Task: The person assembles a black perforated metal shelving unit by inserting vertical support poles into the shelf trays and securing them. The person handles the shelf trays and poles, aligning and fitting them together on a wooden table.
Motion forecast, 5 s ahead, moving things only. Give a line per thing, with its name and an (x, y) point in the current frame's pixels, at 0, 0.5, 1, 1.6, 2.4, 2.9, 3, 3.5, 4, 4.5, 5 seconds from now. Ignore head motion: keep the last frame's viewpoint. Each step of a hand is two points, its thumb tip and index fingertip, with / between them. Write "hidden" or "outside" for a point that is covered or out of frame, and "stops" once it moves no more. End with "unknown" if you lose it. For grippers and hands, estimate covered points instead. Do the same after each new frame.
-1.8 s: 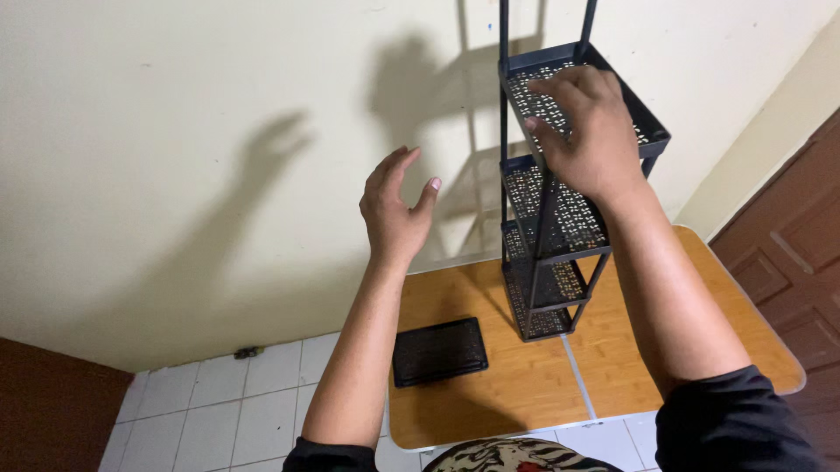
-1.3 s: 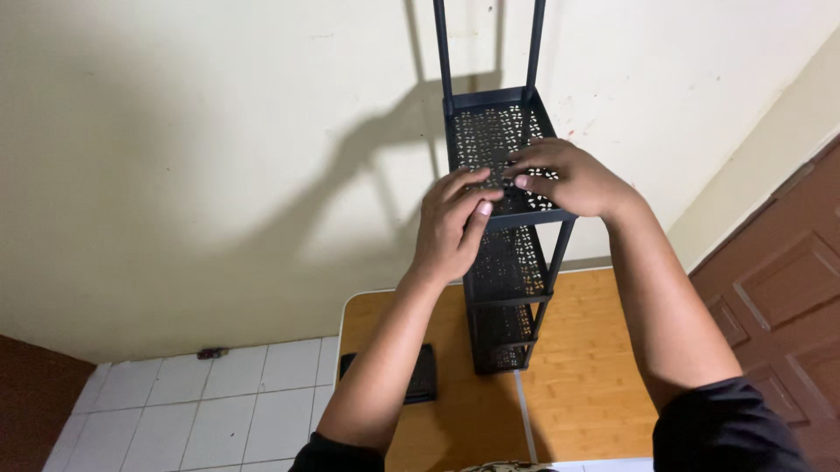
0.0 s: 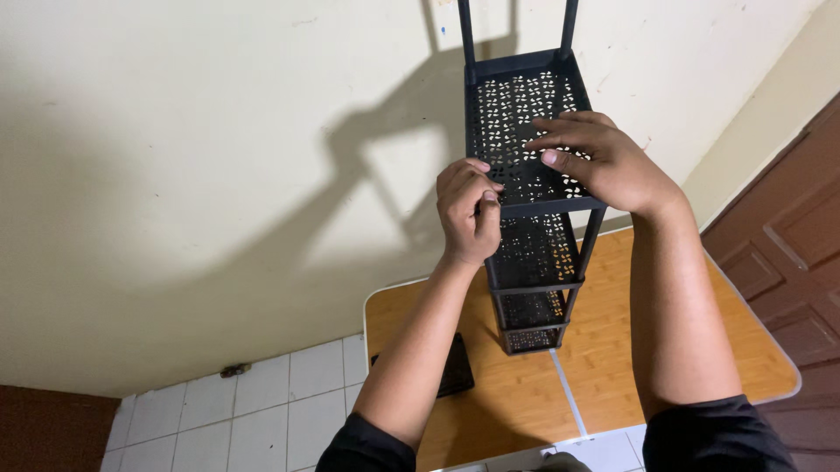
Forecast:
black perforated shelving unit: (533, 229) (550, 219) (561, 221) (578, 205) (562, 205) (559, 211) (559, 209) (569, 212) (568, 207) (561, 199) (556, 205)
black support pole: (570, 24) (570, 24) (570, 24) (570, 24) (570, 24) (701, 3) (706, 6) (716, 12) (724, 14) (687, 31) (618, 51)
left hand: (491, 190)/(493, 198) (481, 182)/(489, 179) (473, 173)/(477, 154) (463, 157)/(478, 138) (457, 153)/(472, 129) (449, 142)/(460, 124) (448, 138)/(447, 124) (562, 161)/(556, 140) (543, 172)/(553, 156) (498, 148)/(507, 137) (477, 147)/(488, 126)
right hand: (545, 160)/(533, 145) (546, 197)/(537, 175) (536, 214)/(539, 174) (522, 222)/(525, 165) (625, 74)/(660, 30) (693, 24)/(669, 43) (697, 25)/(675, 45) (696, 46)/(677, 64) (697, 63)/(680, 79) (650, 114)/(647, 124) (591, 147)/(596, 146)

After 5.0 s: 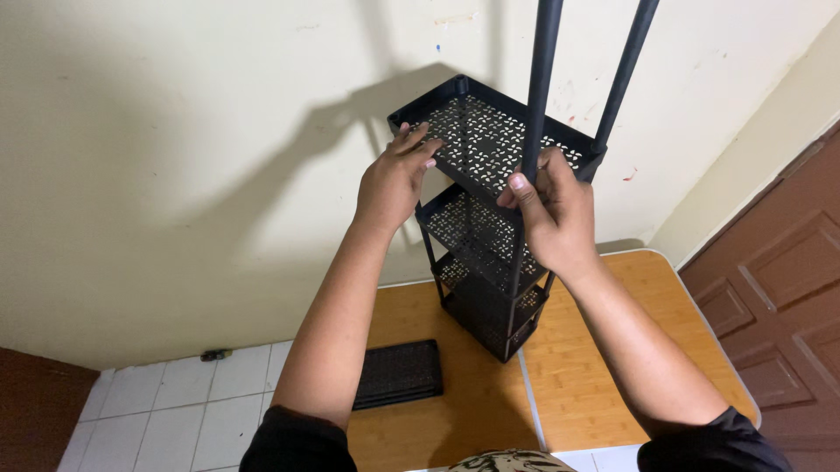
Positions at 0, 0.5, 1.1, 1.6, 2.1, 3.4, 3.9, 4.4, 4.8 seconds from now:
black perforated shelving unit: (488, 223) (492, 229) (496, 234) stops
black support pole: (539, 87) (461, 104) (432, 103) (423, 99) (411, 112) (419, 108) (421, 100) stops
left hand: (428, 163)/(440, 144) (424, 156)/(436, 138) (425, 152)/(438, 128) (452, 160)/(444, 117) (441, 164)/(433, 121) (467, 100)/(431, 116) (454, 115)/(414, 116) (414, 110)/(439, 125) (472, 114)/(432, 149)
right hand: (514, 171)/(520, 171) (458, 199)/(477, 190) (441, 241)/(443, 207) (433, 224)/(434, 198) (423, 224)/(425, 196) (438, 207)/(418, 197) (440, 211)/(420, 204) (448, 209)/(431, 202) (446, 210)/(434, 205)

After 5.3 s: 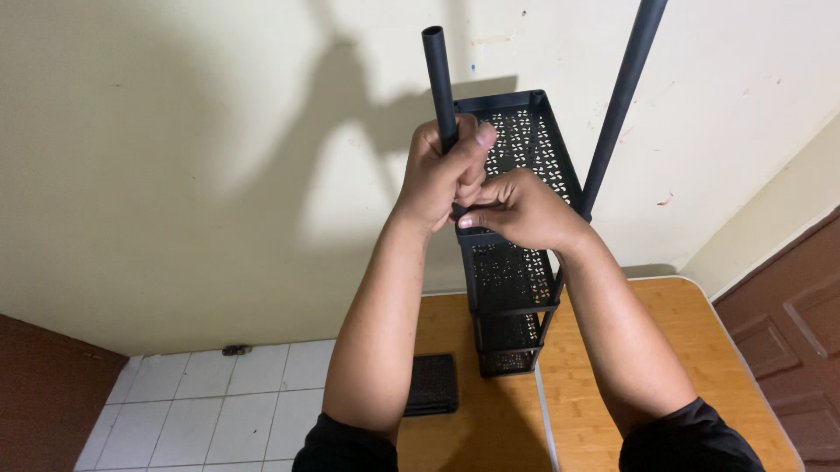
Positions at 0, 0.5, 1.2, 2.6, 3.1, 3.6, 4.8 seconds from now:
left hand: (485, 132)/(454, 159) (453, 129)/(472, 135) (506, 139)/(456, 169) (504, 137)/(461, 176) (489, 169)/(441, 174) (458, 143)/(481, 143) (441, 139)/(463, 151)

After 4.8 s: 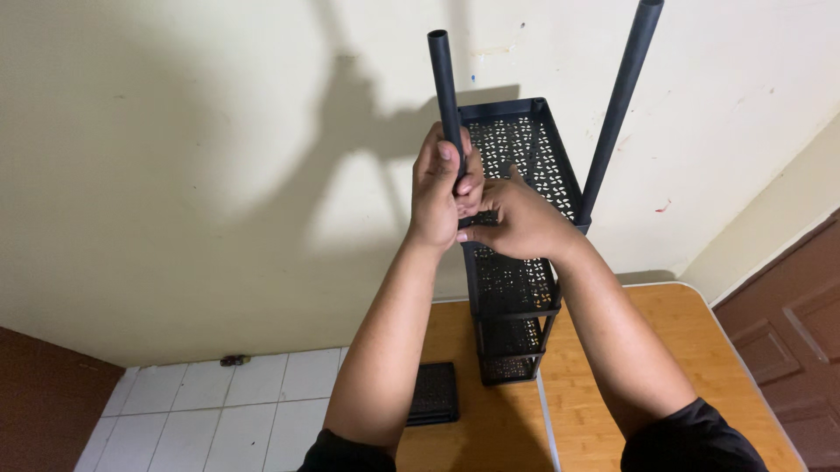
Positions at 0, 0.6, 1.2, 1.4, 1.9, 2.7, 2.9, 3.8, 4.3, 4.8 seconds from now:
left hand: (443, 147)/(463, 159) (447, 145)/(478, 135) (448, 145)/(481, 137) (484, 149)/(464, 141) (472, 155)/(458, 132) (476, 161)/(461, 139) (480, 167)/(456, 149) (478, 174)/(461, 135) (477, 182)/(457, 176) (468, 182)/(452, 175)
right hand: (462, 242)/(463, 221) (467, 232)/(463, 216) (467, 232)/(465, 216) (479, 230)/(458, 207) (468, 222)/(468, 222) (468, 228)/(454, 210) (470, 232)/(449, 210) (465, 231)/(456, 211) (462, 235)/(453, 215) (461, 232)/(470, 225)

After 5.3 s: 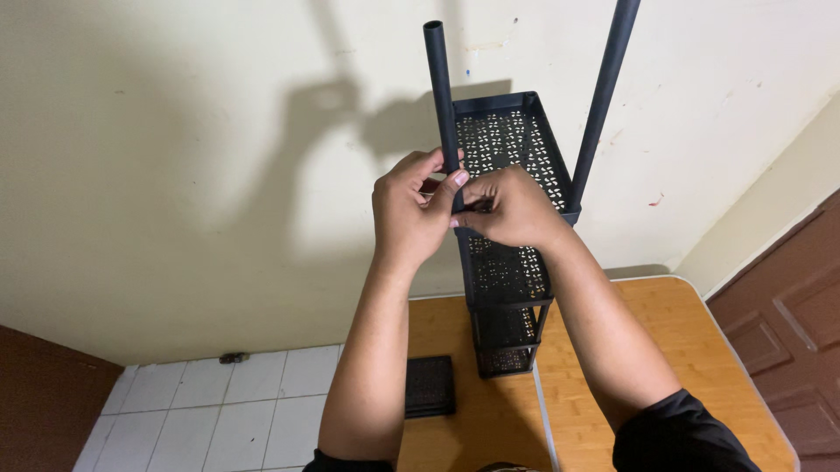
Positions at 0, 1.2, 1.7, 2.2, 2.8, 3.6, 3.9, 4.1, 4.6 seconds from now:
left hand: (460, 171)/(457, 147) (473, 169)/(466, 149) (478, 173)/(462, 154) (493, 163)/(458, 125) (487, 132)/(457, 160) (456, 130)/(437, 118) (463, 136)/(443, 128) (464, 134)/(444, 126) (463, 134)/(443, 119)
right hand: (455, 225)/(459, 213) (469, 220)/(462, 200) (481, 210)/(469, 199) (484, 215)/(480, 210) (455, 225)/(461, 211) (467, 206)/(451, 179) (457, 200)/(458, 205) (456, 209)/(446, 203) (461, 208)/(442, 196)

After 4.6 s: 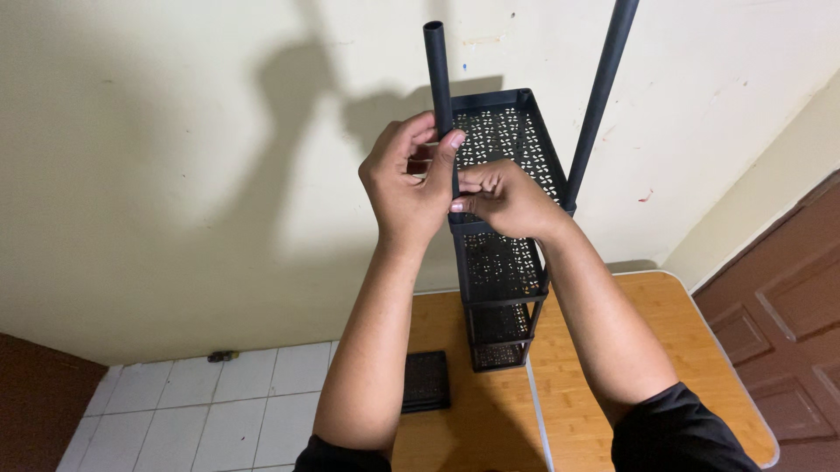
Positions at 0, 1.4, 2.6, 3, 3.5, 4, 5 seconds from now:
left hand: (459, 132)/(438, 117) (471, 154)/(443, 132) (463, 159)/(439, 148) (465, 152)/(442, 140) (461, 156)/(453, 127) (472, 167)/(448, 115) (467, 168)/(452, 140)

